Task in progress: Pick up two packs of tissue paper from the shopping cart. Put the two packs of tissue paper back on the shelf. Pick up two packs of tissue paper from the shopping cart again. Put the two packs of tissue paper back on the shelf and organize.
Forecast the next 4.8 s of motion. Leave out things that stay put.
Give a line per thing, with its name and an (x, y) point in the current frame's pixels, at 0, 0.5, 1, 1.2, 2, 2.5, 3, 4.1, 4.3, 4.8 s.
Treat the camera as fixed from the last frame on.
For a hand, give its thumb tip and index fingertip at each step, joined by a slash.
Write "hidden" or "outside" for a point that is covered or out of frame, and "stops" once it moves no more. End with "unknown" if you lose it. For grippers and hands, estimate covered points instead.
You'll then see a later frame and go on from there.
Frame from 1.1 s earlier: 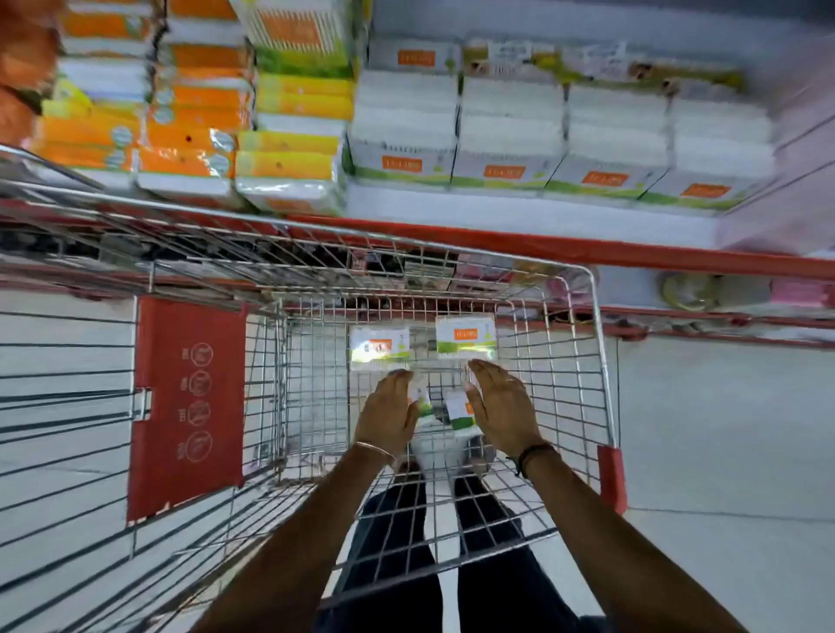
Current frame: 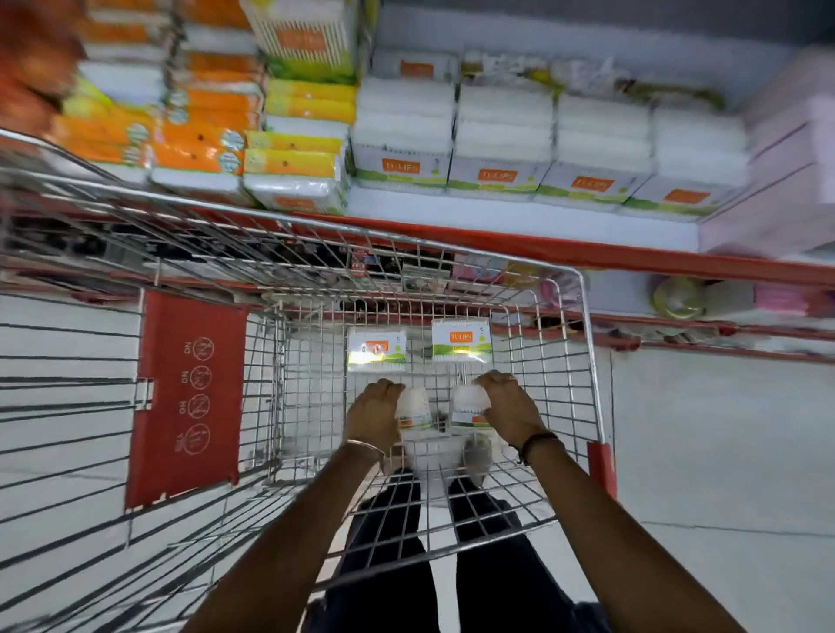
white Tulips tissue pack: (411, 410) (409, 291) (411, 176) (411, 187) (393, 185) stops
white Tulips tissue pack: (472, 406) (497, 303) (489, 180) (482, 190) (490, 192) stops
white Tulips tissue pack: (377, 348) (377, 348) (377, 348) (377, 348) (377, 348) (377, 348) (390, 365) (593, 228) (648, 210) (628, 203)
white Tulips tissue pack: (461, 341) (461, 341) (461, 341) (461, 341) (461, 341) (461, 341) (452, 356) (672, 233) (711, 211) (691, 209)
left hand: (389, 421)/(401, 384) (383, 311)/(394, 253) (373, 204)/(393, 137) (379, 204)/(402, 147) (386, 304)/(393, 294) (374, 370)/(372, 318) (375, 373)/(381, 340) (552, 248)/(577, 181) (608, 229)/(634, 160) (595, 221)/(629, 165)
right hand: (489, 411)/(474, 380) (514, 318)/(504, 268) (521, 196)/(507, 139) (509, 204)/(492, 153) (466, 307)/(465, 288) (455, 356)/(460, 310) (470, 356)/(463, 332) (722, 250)/(702, 192) (762, 225)/(745, 164) (744, 225)/(712, 173)

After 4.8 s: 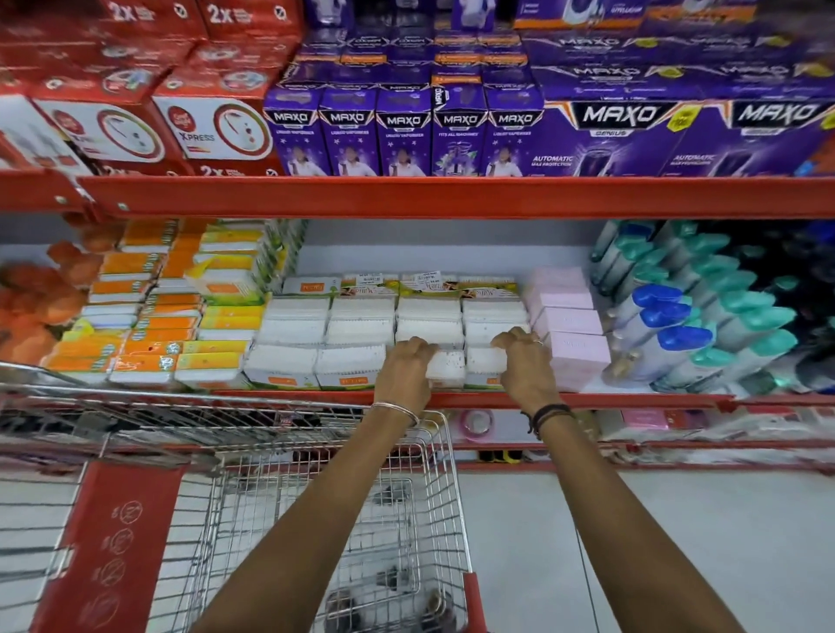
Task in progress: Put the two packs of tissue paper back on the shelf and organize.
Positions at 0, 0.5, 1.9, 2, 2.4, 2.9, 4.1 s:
white Tulips tissue pack: (440, 367) (430, 364) (417, 363) stops
left hand: (420, 381)/(435, 342) (425, 379)/(411, 362) (268, 357)/(261, 386) (274, 354)/(267, 378) (284, 355)/(278, 374) (273, 350)/(256, 363) (363, 325)/(362, 296)
right hand: (522, 374)/(496, 341) (494, 365)/(507, 371) (338, 358)/(350, 371) (338, 355)/(350, 368) (347, 356)/(358, 368) (360, 344)/(370, 370) (416, 322)/(438, 298)

